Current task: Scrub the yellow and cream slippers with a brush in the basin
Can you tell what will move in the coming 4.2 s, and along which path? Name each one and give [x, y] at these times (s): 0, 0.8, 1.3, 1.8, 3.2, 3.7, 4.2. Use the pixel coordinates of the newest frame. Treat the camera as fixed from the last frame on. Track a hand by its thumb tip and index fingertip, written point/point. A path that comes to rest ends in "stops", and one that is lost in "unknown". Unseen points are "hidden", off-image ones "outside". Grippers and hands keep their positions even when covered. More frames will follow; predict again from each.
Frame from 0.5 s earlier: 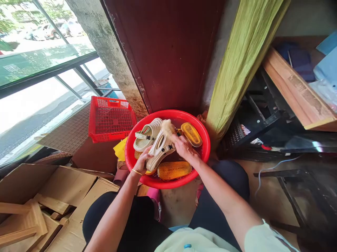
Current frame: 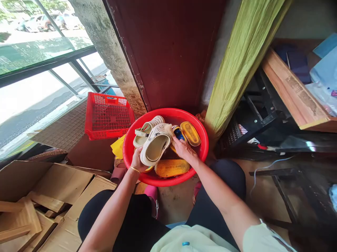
scrub brush with blue handle: [171, 134] [175, 147] [171, 153] [175, 159] [170, 134] [175, 129] [158, 142]
cream clog with strap: [156, 145] [167, 144] [164, 146] [162, 146] [155, 141] [160, 146] hidden
left hand: [144, 147]/[153, 145] [165, 148]/[165, 144] [158, 146]/[164, 148] [156, 148]/[155, 144] [149, 154]/[146, 141] [152, 153]/[152, 143] unknown
right hand: [178, 146]/[174, 138] [176, 150]/[173, 151] [174, 158]/[170, 153] [180, 160]/[177, 164] [175, 144]/[171, 136] [179, 140]/[175, 132] [170, 148]/[162, 142]

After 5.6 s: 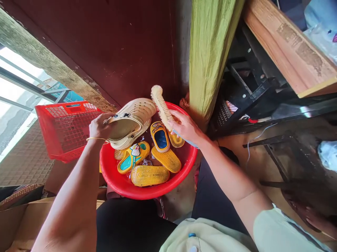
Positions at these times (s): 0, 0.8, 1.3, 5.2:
scrub brush with blue handle: [165, 114] [170, 112] [169, 114] [166, 165]
cream clog with strap: [132, 122] [141, 122] [144, 114] [146, 120]
yellow slipper with dark blue insole: [160, 137] [160, 137] [160, 137] [141, 156]
left hand: [117, 122]/[114, 116] [144, 131]/[141, 123] [145, 123]/[149, 123] [152, 165]/[147, 160]
right hand: [167, 122]/[162, 112] [172, 120]/[166, 112] [170, 121]/[166, 112] [152, 155]/[151, 152]

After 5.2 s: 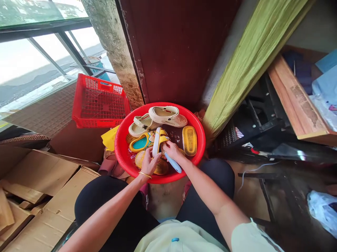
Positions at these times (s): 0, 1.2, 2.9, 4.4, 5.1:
scrub brush with blue handle: [171, 160] [158, 161] [159, 152] [158, 151] [167, 146]
yellow slipper with dark blue insole: [160, 141] hidden [149, 143] hidden [162, 153]
right hand: [162, 146]/[161, 144] [170, 181]/[160, 171] [172, 165]/[166, 158] [173, 165]/[166, 157] [179, 161]/[172, 153]

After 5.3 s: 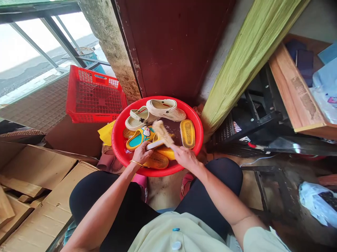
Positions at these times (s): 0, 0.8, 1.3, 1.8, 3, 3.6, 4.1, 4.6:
scrub brush with blue handle: [166, 137] [175, 126] [184, 117] [190, 109] [182, 114] [181, 114] [183, 114] [174, 119]
yellow slipper with dark blue insole: [161, 147] [153, 135] [154, 122] [152, 100] [128, 114] stops
yellow slipper with green decoration: [172, 147] [172, 147] [172, 147] [172, 147] [172, 147] [174, 145] [174, 143] [157, 132]
left hand: [152, 150]/[152, 145] [145, 147]/[146, 140] [143, 132]/[144, 125] [145, 110]/[151, 102] [161, 138]/[157, 129] [183, 146]/[169, 137] [181, 141]/[169, 132] [156, 131]/[152, 122]
right hand: [177, 152]/[171, 145] [182, 142]/[178, 134] [187, 136]/[184, 127] [192, 130]/[189, 121] [186, 132]/[185, 123] [187, 134]/[184, 126] [188, 133]/[186, 126] [182, 137]/[179, 129]

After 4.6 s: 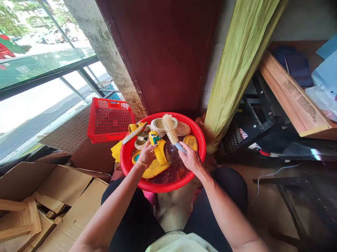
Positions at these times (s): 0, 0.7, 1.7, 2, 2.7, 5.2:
scrub brush with blue handle: [173, 134] [163, 136] [166, 135] [158, 140] [166, 161] [169, 166]
yellow slipper with green decoration: [158, 147] [152, 154] [148, 151] [138, 143] [159, 152] [161, 156]
left hand: [157, 147]/[154, 138] [152, 162]/[145, 143] [142, 148]/[152, 146] [128, 141]/[143, 139] [156, 147]/[158, 146] [165, 151]/[162, 151]
right hand: [181, 151]/[178, 142] [175, 153]/[171, 146] [172, 152]/[168, 145] [170, 162]/[165, 152] [168, 167]/[163, 162] [172, 169]/[170, 169]

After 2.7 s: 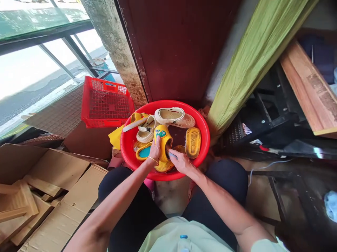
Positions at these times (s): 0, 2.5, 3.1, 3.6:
scrub brush with blue handle: [171, 151] [173, 156] [172, 148] [176, 139]
left hand: [161, 136]/[162, 135] [168, 141]/[164, 141] [162, 135]/[165, 138] unknown
right hand: [172, 157]/[167, 152] [177, 160]/[174, 159] [183, 158]/[179, 154] [185, 155]/[181, 150]

